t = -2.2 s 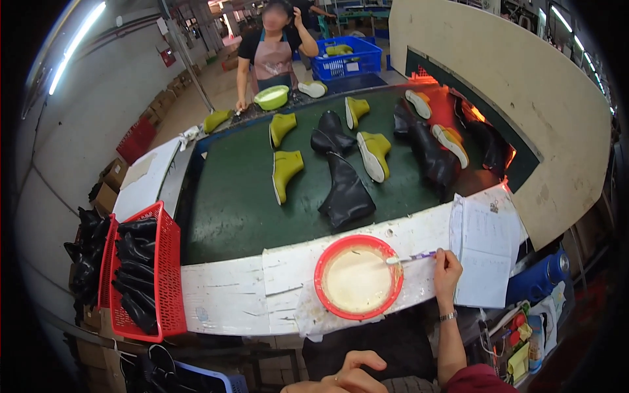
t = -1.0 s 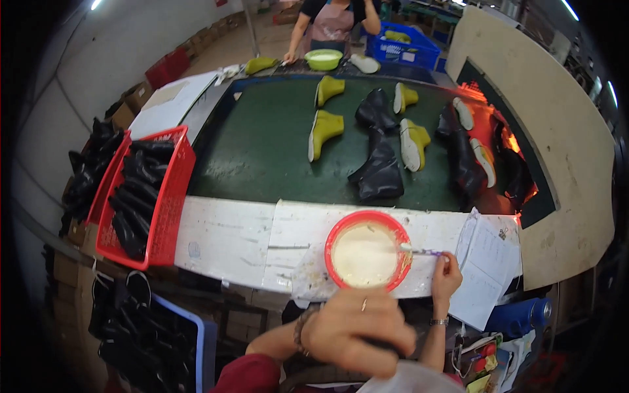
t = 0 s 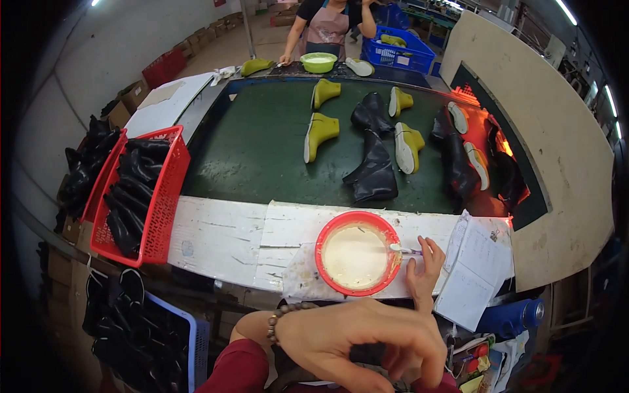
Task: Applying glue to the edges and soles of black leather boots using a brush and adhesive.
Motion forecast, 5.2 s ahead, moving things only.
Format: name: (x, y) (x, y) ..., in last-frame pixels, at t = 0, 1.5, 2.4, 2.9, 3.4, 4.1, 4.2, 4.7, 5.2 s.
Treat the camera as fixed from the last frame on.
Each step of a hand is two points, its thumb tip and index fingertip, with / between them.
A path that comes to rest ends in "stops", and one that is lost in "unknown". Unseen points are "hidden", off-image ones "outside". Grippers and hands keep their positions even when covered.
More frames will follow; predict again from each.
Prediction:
white and purple toothbrush: (411, 251) (427, 223) (384, 251) (398, 244) (376, 248) (346, 218) (374, 231) (403, 248) (405, 260)
black leather boot upper: hidden (103, 125) (251, 234) (299, 274) (304, 275) (287, 269) (267, 246) (271, 236) (265, 224)
left hand: outside/(413, 384) (79, 134)/(70, 135) (246, 220)/(241, 202) (292, 259)/(292, 243) (297, 264)/(297, 248) (278, 253)/(279, 234) (264, 225)/(256, 204) (267, 283)/(249, 226) (248, 259)/(248, 223)
right hand: (417, 257)/(422, 241) (420, 236)/(415, 236) (398, 264)/(398, 257) (409, 258)/(409, 247) (382, 255)/(386, 245) (369, 227)/(368, 219) (386, 235)/(387, 231) (408, 256)/(411, 249) (411, 265)/(413, 260)

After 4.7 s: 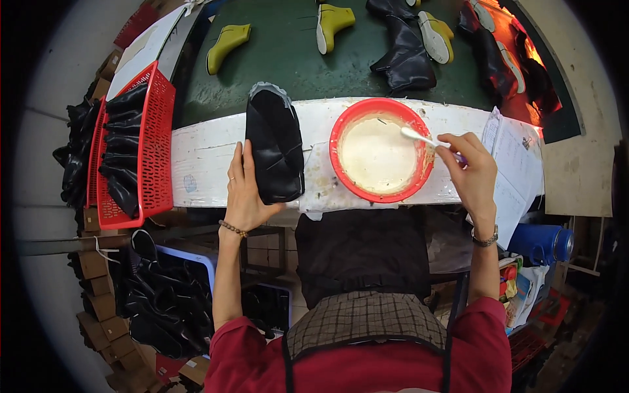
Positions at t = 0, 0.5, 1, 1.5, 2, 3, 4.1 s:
white and purple toothbrush: (432, 143) (435, 158) (430, 145) (405, 127) (392, 151) (392, 155) (396, 149)
black leather boot upper: (274, 145) (266, 133) (284, 126) (329, 131) (313, 110) (318, 70) (296, 173)
left hand: (279, 201)/(245, 140) (254, 178)/(244, 136) (255, 192)/(246, 148) (288, 206)/(244, 173) (289, 193)/(237, 161) (300, 147)/(251, 123) (229, 167)/(229, 144)
right hand: (439, 152)/(442, 144) (443, 164)/(444, 158) (438, 155)/(438, 148) (415, 136)/(416, 126) (405, 156)/(406, 141) (407, 159)/(411, 143) (413, 154)/(411, 143)

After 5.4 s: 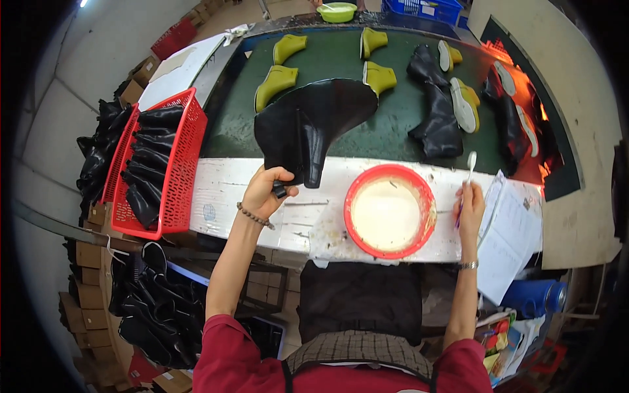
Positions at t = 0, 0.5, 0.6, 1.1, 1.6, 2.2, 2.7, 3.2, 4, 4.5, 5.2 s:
white and purple toothbrush: (469, 177) (472, 187) (468, 186) (476, 182) (474, 177) (472, 176) (474, 176) (473, 178) (418, 192) (425, 220) (398, 209)
black leather boot upper: (310, 123) (323, 73) (319, 65) (338, 55) stops
black leather boot upper: hidden hidden hidden hidden (152, 198) (118, 171) (160, 203) (149, 210) (256, 192) (265, 192) (324, 259)
left hand: (289, 175)/(290, 158) (319, 98)/(318, 101) (322, 85)/(321, 85) (281, 102)/(286, 89) (147, 185)/(136, 186) (112, 179)/(112, 176) (128, 204)/(106, 208) (149, 179)/(149, 173) (231, 188)/(232, 161) (268, 188)/(249, 153) (332, 252)/(333, 239)
right hand: (468, 184)/(462, 184) (469, 199)/(463, 198) (468, 200)/(462, 200) (474, 196)/(469, 194) (473, 191)/(468, 189) (470, 190)/(466, 188) (470, 190)/(466, 187) (471, 196)/(468, 192) (438, 199)/(438, 191) (434, 223)/(436, 214) (412, 212)/(413, 199)

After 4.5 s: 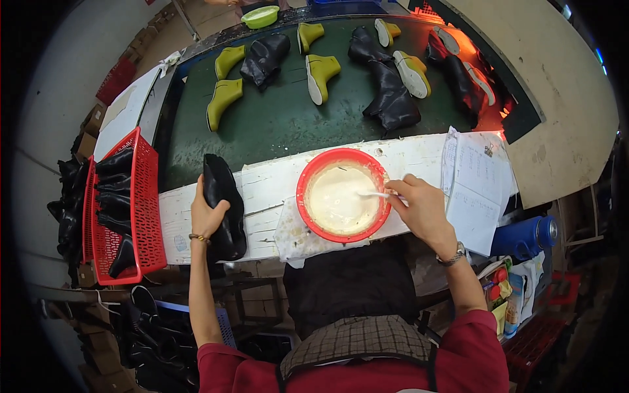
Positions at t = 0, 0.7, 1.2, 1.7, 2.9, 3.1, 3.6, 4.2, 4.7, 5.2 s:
white and purple toothbrush: (381, 195) (346, 191) (337, 204) (375, 180) (356, 144) (344, 197) (346, 205) (357, 182) (355, 184) (360, 178)
black leather boot upper: (224, 208) (291, 258) (275, 217) (244, 205) (301, 193) (293, 170) (287, 160) (264, 153) (278, 224) (291, 223)
left hand: (225, 204)/(201, 175) (292, 248)/(292, 235) (268, 203)/(265, 196) (257, 238)/(219, 189) (288, 245)/(265, 212) (282, 228)/(259, 193) (282, 207)/(250, 172) (245, 204)/(234, 171) (225, 250)/(241, 218) (233, 251)/(253, 213)
right hand: (391, 195)/(390, 186) (361, 189)/(358, 177) (350, 205)/(347, 194) (387, 185)/(389, 183) (370, 152)/(371, 141) (359, 197)/(357, 186) (360, 207)/(359, 192) (369, 191)/(369, 187) (371, 182)/(369, 171) (370, 180)/(368, 171)

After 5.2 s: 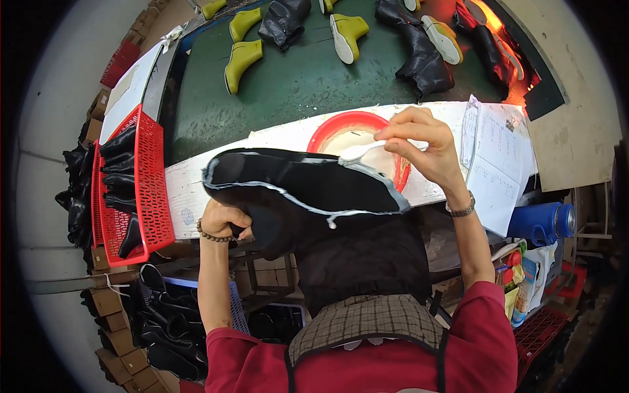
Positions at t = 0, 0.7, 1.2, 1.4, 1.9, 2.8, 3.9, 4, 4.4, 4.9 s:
white and purple toothbrush: (375, 145) (323, 151) (392, 156) (410, 148) (380, 101) (426, 150) stops
black leather boot upper: (300, 194) (347, 215) (290, 190) (291, 181) (309, 181) (278, 82) (293, 76) stops
black leather boot upper: hidden hidden hidden hidden hidden hidden (95, 189) (85, 180) (242, 186) (254, 182)
left hand: (239, 226)/(259, 184) (286, 231)/(311, 194) (242, 228)/(244, 176) (241, 224)/(252, 178) (262, 224)/(270, 180) (275, 104)/(269, 85) (94, 196)/(82, 193) (78, 194)/(67, 198) (236, 182)/(226, 152) (279, 196)/(238, 146)
right hand: (387, 147)/(384, 138) (350, 143)/(343, 131) (399, 158)/(397, 147) (413, 158)/(411, 144) (359, 185)/(380, 89) (445, 139)/(448, 120) (456, 128)/(457, 138) (452, 121)/(453, 137) (350, 98)/(327, 95) (407, 99)/(393, 91)

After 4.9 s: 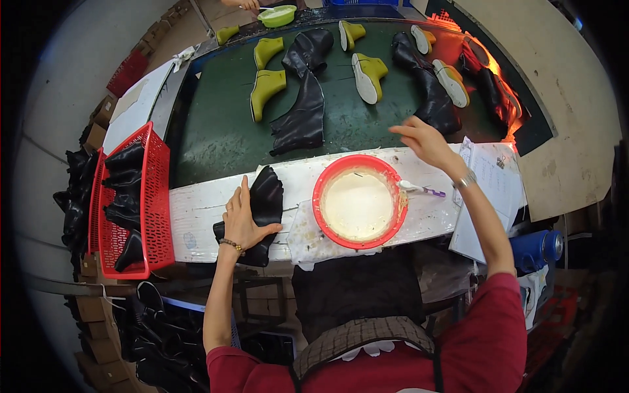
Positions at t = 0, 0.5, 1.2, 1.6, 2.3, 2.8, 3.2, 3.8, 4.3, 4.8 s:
white and purple toothbrush: (423, 190) (400, 179) (399, 201) (395, 209) (361, 208) (350, 219) (290, 206) (342, 193) (397, 200) (390, 161)
black leather boot upper: (259, 214) (250, 216) (335, 282) (328, 287) (309, 274) (279, 213) (269, 157) (266, 176) (287, 183) (337, 204)
left hand: (282, 229)/(246, 178) (262, 198)/(239, 170) (351, 315)/(313, 238) (335, 287)/(332, 257) (329, 256)/(327, 242) (273, 178)/(267, 172) (236, 127)/(230, 120) (282, 221)/(243, 181) (292, 233)/(256, 192) (319, 259)/(298, 211)
right hand: (406, 142)/(393, 135) (419, 191)/(418, 182) (415, 209)/(415, 195) (411, 217)/(410, 203) (377, 210)/(377, 199) (363, 218)/(362, 209) (280, 243)/(283, 205) (343, 221)/(344, 188) (409, 206)/(410, 199) (407, 177)/(406, 162)

